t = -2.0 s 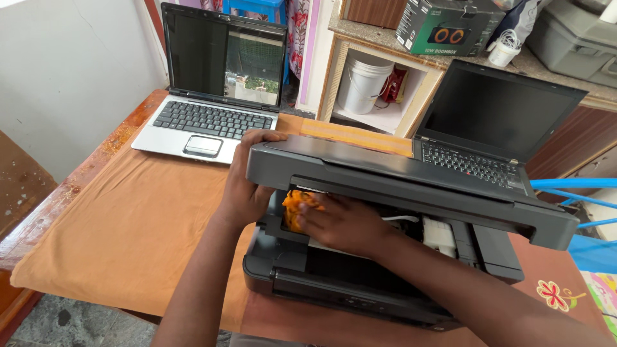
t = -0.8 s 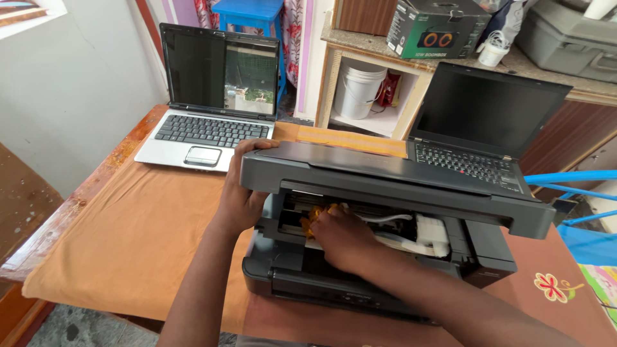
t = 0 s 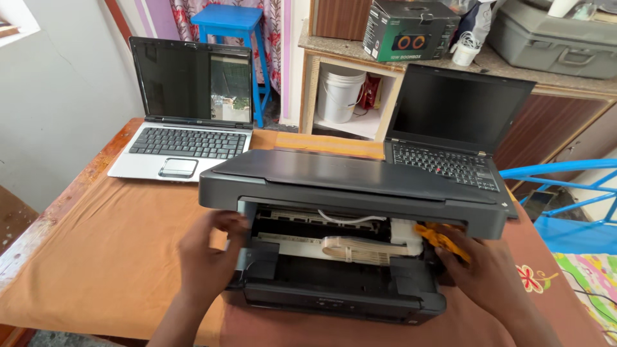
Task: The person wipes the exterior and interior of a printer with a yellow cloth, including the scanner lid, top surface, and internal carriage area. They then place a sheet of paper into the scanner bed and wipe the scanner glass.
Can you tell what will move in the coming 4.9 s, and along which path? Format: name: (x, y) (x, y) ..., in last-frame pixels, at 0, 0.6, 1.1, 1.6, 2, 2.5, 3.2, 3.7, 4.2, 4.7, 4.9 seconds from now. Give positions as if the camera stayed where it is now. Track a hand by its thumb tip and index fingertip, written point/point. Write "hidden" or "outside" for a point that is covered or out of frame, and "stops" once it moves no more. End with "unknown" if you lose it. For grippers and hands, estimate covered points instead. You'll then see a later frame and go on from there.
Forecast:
left hand: (239, 223)/(236, 213) (287, 235)/(299, 209) (299, 237)/(303, 204) (302, 228)/(308, 209) (301, 213)/(306, 206) (305, 216)/(308, 210) (306, 217)/(306, 214) (305, 216)/(308, 209) stops
right hand: (447, 252)/(446, 229) (448, 223)/(450, 214) (450, 224)/(452, 213) (448, 224)/(449, 217) (446, 222)/(453, 218) (447, 224)/(452, 222) (446, 225)/(450, 222) (445, 224)/(449, 221) (444, 225)/(451, 219) stops

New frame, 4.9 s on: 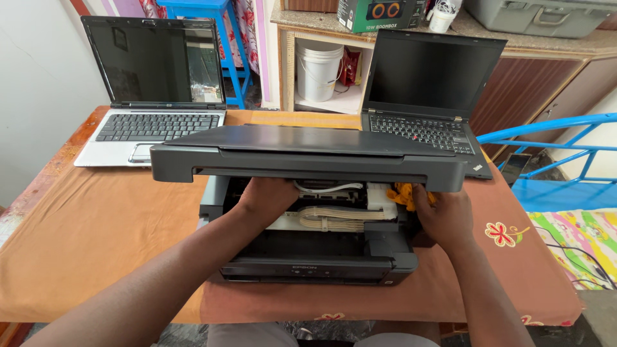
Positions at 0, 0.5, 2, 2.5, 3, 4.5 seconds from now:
yellow cloth: (404, 196) (404, 195) (405, 196) (406, 195) (405, 196) (404, 210)
left hand: (281, 192)/(284, 185) (278, 194)/(280, 191) (281, 195)/(283, 192) (280, 195)/(282, 193) (282, 196)/(282, 194) (307, 172)/(312, 159)

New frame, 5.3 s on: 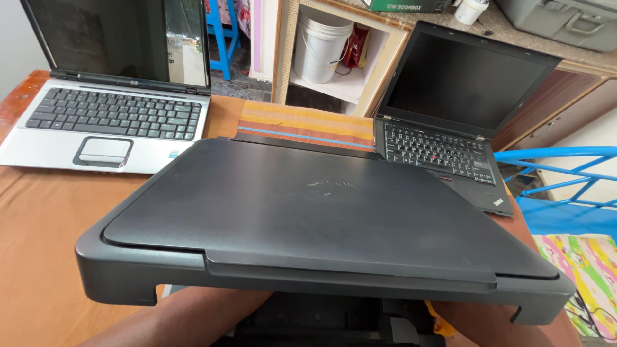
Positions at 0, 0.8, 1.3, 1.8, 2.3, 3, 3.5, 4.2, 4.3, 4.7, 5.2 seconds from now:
yellow cloth: (441, 323) (444, 325) (443, 322) (452, 282) (414, 263) (220, 243) (172, 320) (369, 337) (402, 338) (427, 330) (412, 345)
left hand: (297, 220)/(325, 203) (280, 252)/(309, 224) (325, 235)/(330, 209) (276, 265)/(280, 251) (204, 303)/(227, 282) (182, 312)/(173, 239) (148, 334)/(115, 292) (150, 334)/(172, 315) (152, 328)/(173, 315) (153, 324)/(177, 319) (153, 315)/(174, 305)
right hand: (436, 212)/(441, 193) (419, 239)/(415, 217) (404, 268)/(414, 247) (471, 288)/(474, 266) (427, 250)/(431, 238) (225, 244)/(221, 223) outside/(159, 334) outside/(372, 335) outside/(407, 342) outside/(439, 327) outside/(400, 346)

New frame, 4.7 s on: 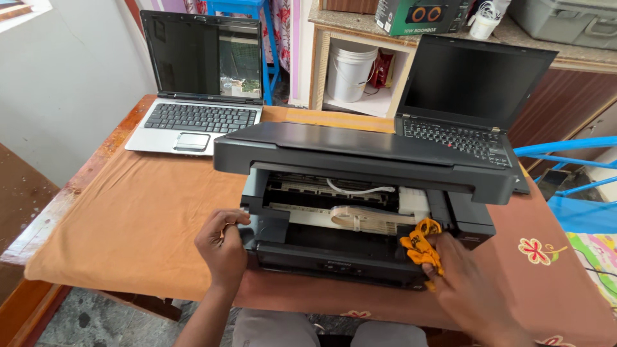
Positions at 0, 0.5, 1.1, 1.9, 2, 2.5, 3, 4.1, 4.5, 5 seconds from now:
yellow cloth: (422, 246) (405, 245) (530, 216) (487, 290) (480, 289) (471, 190) (395, 201) (460, 166) (370, 172) (495, 124)
black printer with hinged scanner lid: (359, 166) (359, 166) (348, 163) (334, 205) (332, 208) (338, 199) stops
long black plastic cover strip: hidden hidden hidden hidden hidden hidden (347, 150) (378, 141) (380, 150) (377, 140)
left hand: (230, 223)/(244, 220) (228, 222)/(242, 215) (211, 111)/(224, 110) (225, 203)/(237, 169) (227, 208)/(237, 172) (284, 148)/(299, 128) (330, 148)/(334, 146) (386, 118)/(402, 132) (346, 112)/(388, 153) (357, 153)/(364, 141)
right hand: (428, 265)/(432, 244) (396, 263)/(396, 245) (533, 165)/(510, 175) (456, 259)/(460, 244) (450, 262)/(454, 248) (493, 182)/(484, 172) (376, 225)/(369, 211) (457, 176)/(475, 151) (367, 203)/(354, 166) (512, 125)/(510, 108)

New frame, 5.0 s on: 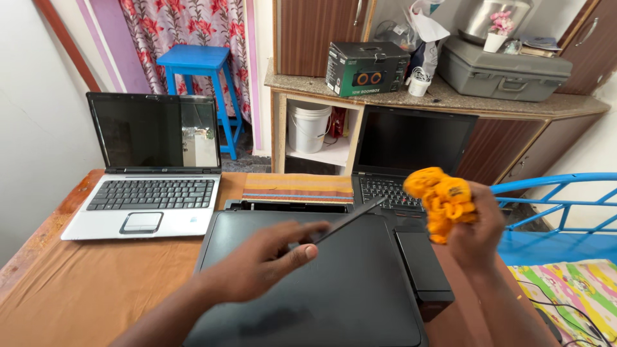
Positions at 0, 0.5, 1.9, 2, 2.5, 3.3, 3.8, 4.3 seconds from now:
yellow cloth: (442, 200) (437, 301) hidden hidden hidden hidden hidden hidden
long black plastic cover strip: (333, 229) (292, 200) (296, 198) (295, 198) (292, 202) (303, 199) (303, 212) (302, 212)
left hand: (313, 250)/(322, 227) (293, 217)/(300, 186) (243, 199)/(255, 186) (244, 199)/(256, 186) (243, 200)/(253, 188) (256, 201)/(257, 196) (249, 205)/(260, 208) (254, 199)/(265, 202)
right hand: (456, 201)/(451, 186) (424, 281)/(419, 282) (350, 199)/(343, 192) (350, 198)/(343, 192) (349, 202)/(342, 193) (350, 202)/(347, 193) (353, 213)/(352, 215) (350, 210)/(350, 210)

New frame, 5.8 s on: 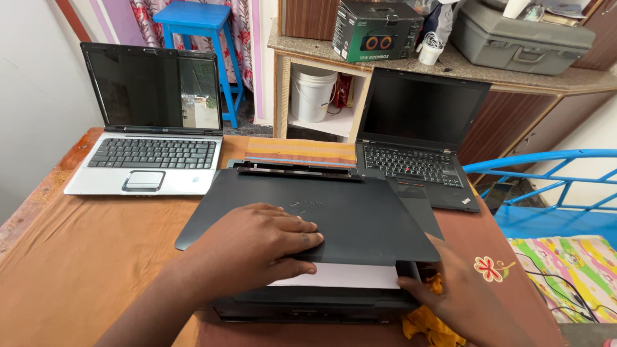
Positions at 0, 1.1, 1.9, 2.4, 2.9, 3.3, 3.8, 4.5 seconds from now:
black printer with hinged scanner lid: (310, 222) (312, 222) (306, 227) (310, 261) stops
stack of white paper: (342, 276) (330, 279) (366, 339) (350, 310) (340, 188) (343, 201) (339, 196) (331, 178)
left hand: (310, 270)/(317, 239) (310, 271)/(317, 238) (305, 282)/(312, 247) (219, 256)/(281, 254) (259, 192)/(263, 171) (271, 234)/(272, 205) (267, 202)/(270, 190) (270, 196)/(275, 198)
right hand: (404, 278)/(419, 237) (386, 286)/(393, 256) (438, 337)/(440, 321) (450, 254)/(457, 240) (429, 183)/(433, 173) (393, 223)/(395, 210) (395, 206)/(394, 186) (379, 200)/(381, 187)

